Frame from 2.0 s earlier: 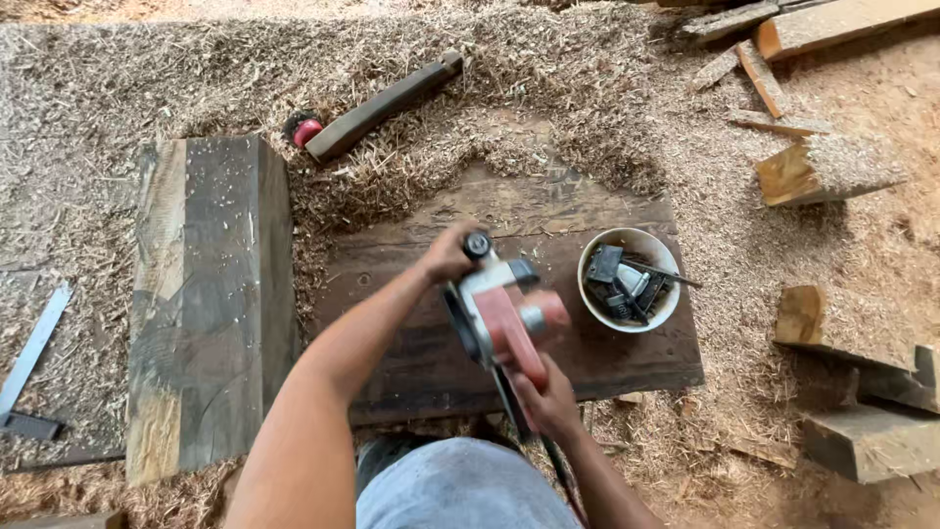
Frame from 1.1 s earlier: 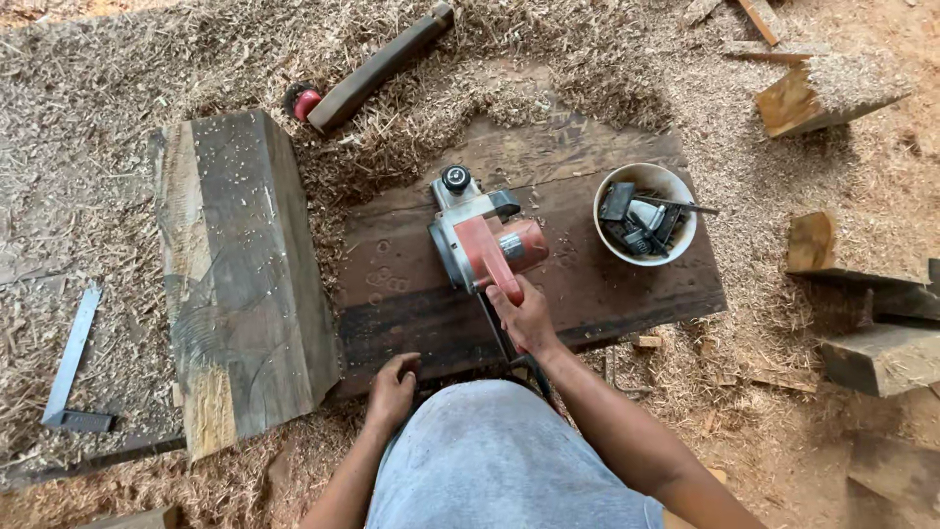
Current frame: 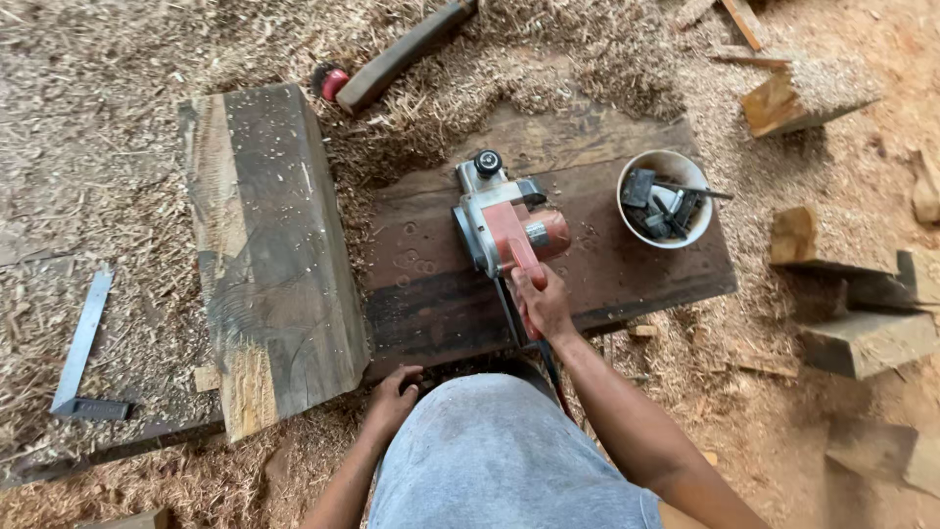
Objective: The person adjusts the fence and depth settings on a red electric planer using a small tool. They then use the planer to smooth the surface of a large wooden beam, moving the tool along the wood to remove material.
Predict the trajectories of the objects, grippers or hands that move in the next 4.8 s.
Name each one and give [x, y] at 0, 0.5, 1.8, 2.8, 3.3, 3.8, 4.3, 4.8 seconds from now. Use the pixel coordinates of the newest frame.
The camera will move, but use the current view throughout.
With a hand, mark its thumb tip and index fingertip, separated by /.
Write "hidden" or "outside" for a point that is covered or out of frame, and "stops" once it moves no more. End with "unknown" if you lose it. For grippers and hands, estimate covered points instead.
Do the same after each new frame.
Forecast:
red electric planer: [505, 226] [511, 224] [426, 242] [426, 242] [426, 242] [426, 242] [426, 242] [476, 144]
white bowl of tool parts: [664, 198] [664, 198] [430, 377] [236, 407] hidden hidden hidden hidden
left hand: [416, 387]/[418, 368] [425, 396]/[428, 382] [457, 448]/[390, 421] [249, 421]/[221, 423] [227, 379]/[211, 373] [229, 408]/[222, 395] [261, 488]/[265, 467] [273, 440]/[266, 419]
right hand: [518, 271]/[519, 281] [518, 278]/[516, 277] [496, 369]/[451, 329] unknown

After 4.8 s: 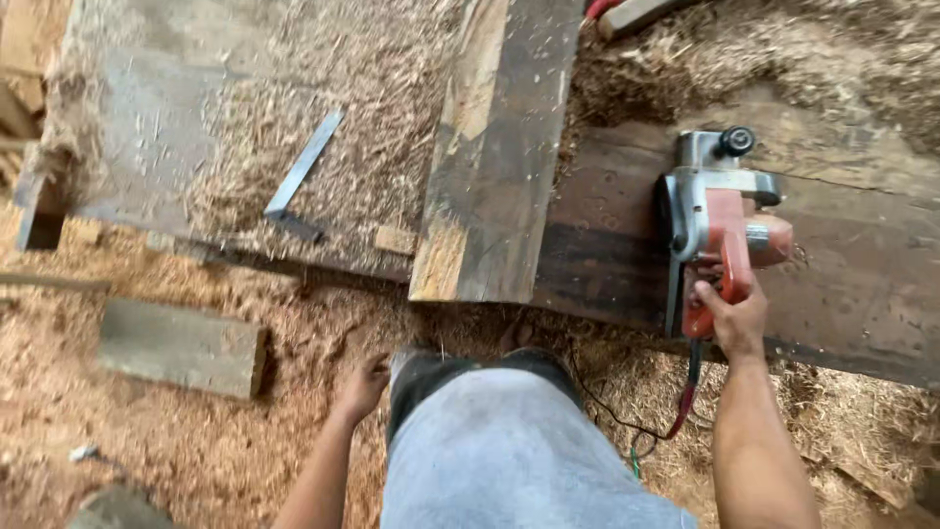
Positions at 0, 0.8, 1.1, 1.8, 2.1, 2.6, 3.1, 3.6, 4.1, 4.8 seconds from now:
red electric planer: [723, 223] [523, 305] [442, 391] [461, 301] [492, 167] [498, 100] [444, 453] [440, 397] [487, 172] [513, 253]
left hand: [390, 376]/[386, 354] [505, 236]/[519, 175] [441, 326]/[463, 265] [452, 236]/[464, 176] [411, 196]/[416, 153] [397, 179]/[405, 137] [430, 355]/[489, 325] [449, 329]/[477, 273] [388, 214]/[393, 168] [428, 194]/[430, 164]
right hand: [700, 290]/[715, 276] [511, 411]/[520, 386] [403, 525]/[423, 502] [423, 405]/[437, 407] [462, 231]/[470, 248] [490, 77]/[495, 83] outside [397, 519]/[419, 508] [459, 230]/[470, 242] [506, 336]/[514, 343]

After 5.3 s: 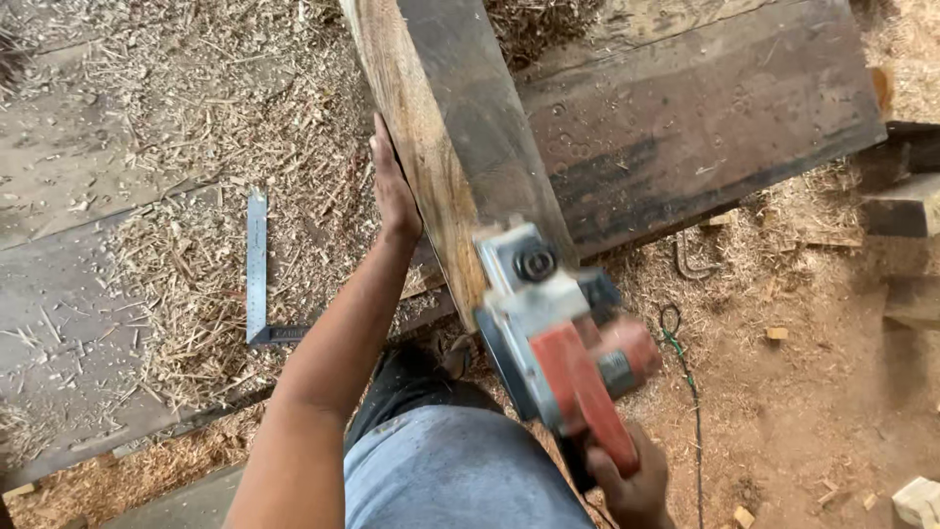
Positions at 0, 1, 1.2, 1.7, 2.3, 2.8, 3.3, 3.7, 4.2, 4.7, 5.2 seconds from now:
red electric planer: [566, 350] [445, 81] [534, 289] [505, 191] [420, 29] [571, 387] [431, 17] outside [566, 359] [483, 168] outside
left hand: [374, 146]/[373, 123] [366, 137]/[369, 116] [373, 131]/[358, 110] [376, 125]/[362, 98] [363, 108]/[341, 86] [548, 317]/[574, 285] [404, 165]/[369, 133] [400, 153]/[374, 133] [393, 129]/[364, 104] [379, 133]/[358, 109] [388, 135]/[365, 110]
right hand: [594, 453]/[597, 439] [491, 161]/[472, 142] [583, 400]/[567, 380] [550, 308]/[535, 290] [473, 123]/[457, 113] [608, 470]/[599, 451] [475, 128]/[462, 122] [444, 13]/[432, 16] [618, 495]/[597, 465] [529, 283]/[523, 284] outside

